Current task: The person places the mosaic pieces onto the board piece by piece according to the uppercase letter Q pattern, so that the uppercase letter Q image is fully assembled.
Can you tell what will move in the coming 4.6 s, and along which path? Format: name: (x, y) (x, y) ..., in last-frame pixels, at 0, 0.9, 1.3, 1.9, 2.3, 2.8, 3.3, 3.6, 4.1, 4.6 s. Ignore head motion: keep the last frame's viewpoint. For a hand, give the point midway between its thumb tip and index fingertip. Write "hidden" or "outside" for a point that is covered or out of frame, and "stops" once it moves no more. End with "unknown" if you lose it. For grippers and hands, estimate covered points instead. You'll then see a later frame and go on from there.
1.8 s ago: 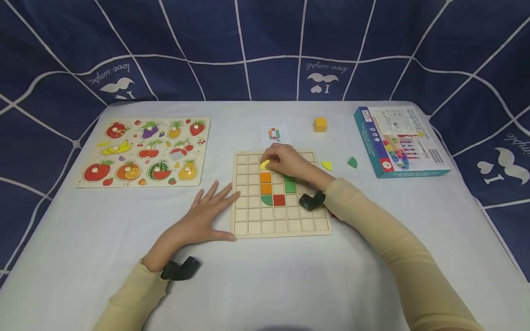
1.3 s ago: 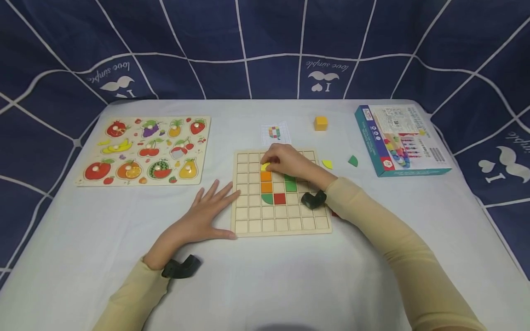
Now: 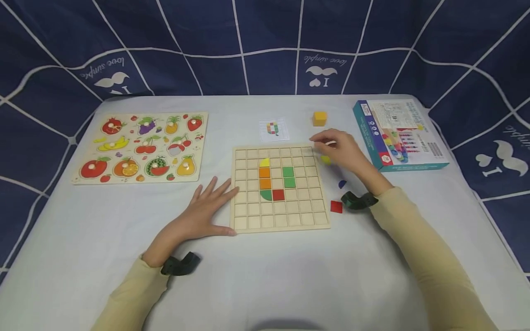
yellow quarter-circle mosaic piece: (326, 159) (326, 158) (327, 158) (295, 154) (289, 155) (286, 158) stops
right hand: (311, 142) (327, 158) (328, 157) (295, 149) (287, 149) (285, 152) (282, 156) (293, 152) (346, 151) (347, 154)

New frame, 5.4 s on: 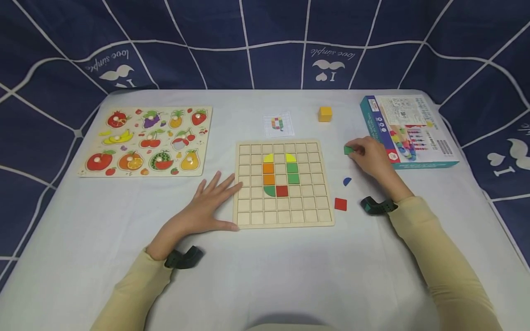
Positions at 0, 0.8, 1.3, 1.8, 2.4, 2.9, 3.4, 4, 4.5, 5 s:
green quarter-circle mosaic piece: (349, 150) (338, 156) (299, 185) (294, 190) stops
red square mosaic piece: (340, 204) (340, 204) (340, 204) (340, 204) (340, 204) (340, 204) (341, 202) (339, 196) (291, 147) (282, 154)
right hand: (350, 150) (339, 152) (301, 184) (296, 189) (298, 184) (342, 189) (339, 206) (338, 194) (295, 145) (281, 148)

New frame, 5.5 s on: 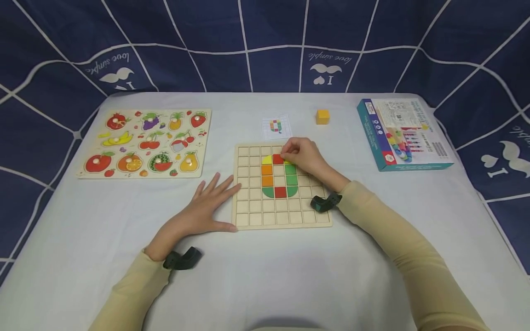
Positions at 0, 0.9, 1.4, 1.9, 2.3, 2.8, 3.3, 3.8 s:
blue semicircle mosaic piece: (344, 181) (344, 181) (345, 182) (344, 180) (344, 175) (304, 198) (294, 201) (292, 201)
right hand: (279, 154) (320, 156) (347, 182) (344, 182) (344, 176) (306, 199) (295, 202) (294, 206)

